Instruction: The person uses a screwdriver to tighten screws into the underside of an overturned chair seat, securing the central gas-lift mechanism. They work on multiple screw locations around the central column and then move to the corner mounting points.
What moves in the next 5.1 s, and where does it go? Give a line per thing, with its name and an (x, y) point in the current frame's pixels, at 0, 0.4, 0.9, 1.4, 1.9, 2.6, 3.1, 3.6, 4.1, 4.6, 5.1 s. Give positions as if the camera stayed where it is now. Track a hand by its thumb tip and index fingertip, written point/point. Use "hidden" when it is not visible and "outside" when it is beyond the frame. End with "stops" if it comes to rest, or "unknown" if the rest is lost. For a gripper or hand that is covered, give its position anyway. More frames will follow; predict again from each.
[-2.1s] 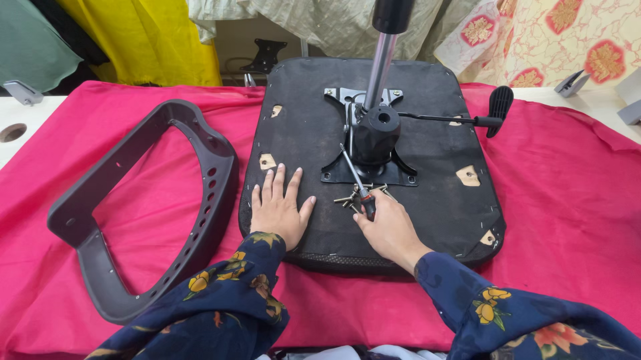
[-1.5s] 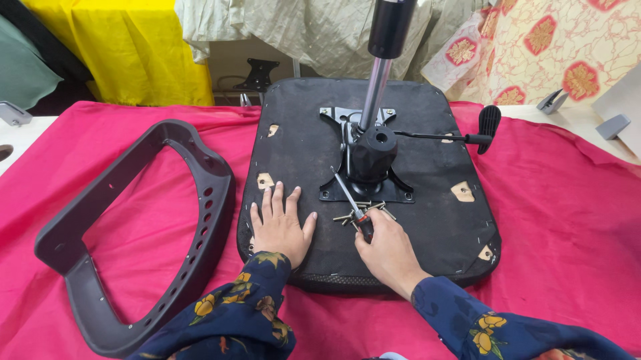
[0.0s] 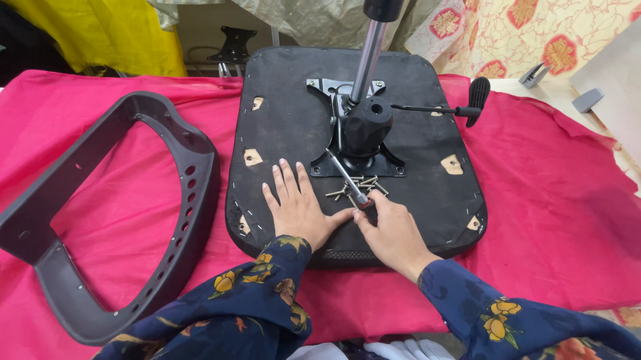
screwdriver with red and black handle: (356, 191) (382, 187) (396, 181) (395, 173) (422, 160) (465, 51) (415, 42) (404, 43) (405, 40) (396, 45) (400, 45)
left hand: (355, 211)/(294, 160) (366, 192)/(299, 159) (364, 182)/(304, 160) (384, 199)/(363, 168) (381, 194)/(366, 182) (335, 160)/(289, 149) (315, 149)/(280, 148) (310, 146)/(281, 146) (299, 146)/(272, 142) (295, 143)/(263, 139) (295, 143)/(262, 138)
right hand: (357, 212)/(365, 207) (384, 205)/(395, 202) (398, 214)/(407, 199) (400, 197)/(404, 191) (434, 183)/(419, 160) (475, 47)/(479, 32) (417, 23)/(430, 14) (404, 23)/(416, 14) (405, 19)/(416, 9) (390, 16)/(419, 25) (398, 25)/(409, 21)

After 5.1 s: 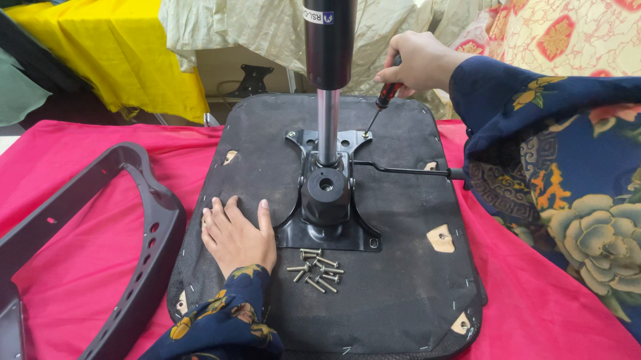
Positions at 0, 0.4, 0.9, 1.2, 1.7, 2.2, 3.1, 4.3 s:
right hand: (380, 79)/(394, 73) (393, 96)/(392, 83) (378, 71)/(400, 77) (391, 97)/(391, 86) (371, 77)/(403, 76) (368, 79)/(384, 55) (387, 84)/(379, 67) (377, 85)/(374, 69)

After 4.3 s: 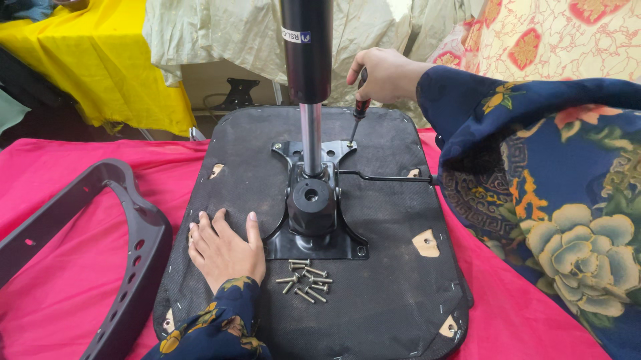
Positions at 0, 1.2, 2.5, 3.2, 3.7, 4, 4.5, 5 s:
left hand: (251, 217)/(218, 211) (255, 216)/(218, 210) (264, 222)/(226, 212) (271, 248)/(234, 227) stops
right hand: (360, 99)/(357, 84) (363, 101)/(356, 81) (357, 99)/(356, 78) (346, 99)/(354, 78) (345, 97)/(360, 73) (349, 98)/(348, 92) (349, 105)/(347, 90) (350, 93)/(356, 78)

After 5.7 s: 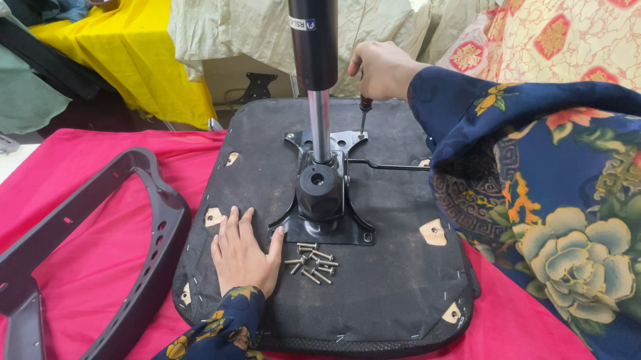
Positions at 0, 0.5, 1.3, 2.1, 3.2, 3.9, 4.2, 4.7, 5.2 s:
right hand: (365, 89)/(358, 74) (372, 95)/(367, 76) (359, 91)/(374, 70) (365, 88)/(361, 81) (371, 94)/(365, 85) (368, 93)/(364, 74) (367, 87)/(367, 81) (369, 85)/(369, 80) (376, 66)/(392, 64)

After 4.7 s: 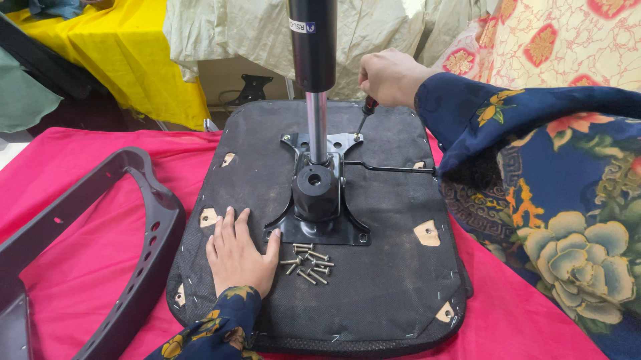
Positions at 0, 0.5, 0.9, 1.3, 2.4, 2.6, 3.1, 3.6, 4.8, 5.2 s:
right hand: (365, 87)/(366, 83) (372, 69)/(388, 67) (368, 87)/(367, 72) (368, 91)/(365, 72) (365, 83)/(368, 73) (362, 91)/(358, 72) (372, 87)/(368, 66) (369, 90)/(359, 75) (374, 84)/(366, 67) (371, 91)/(364, 71)

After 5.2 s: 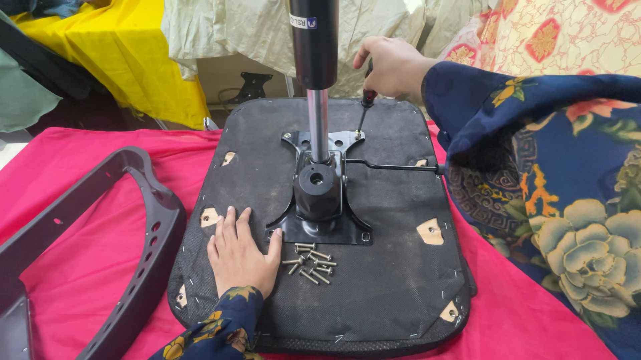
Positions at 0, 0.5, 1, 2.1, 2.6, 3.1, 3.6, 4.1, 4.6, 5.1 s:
right hand: (372, 88)/(365, 68) (361, 80)/(364, 76) (366, 80)/(377, 82) (345, 84)/(359, 67) (369, 86)/(363, 75) (364, 89)/(357, 72) (370, 88)/(366, 71) (368, 85)/(365, 71) (360, 77)/(365, 63) (359, 74)/(366, 66)

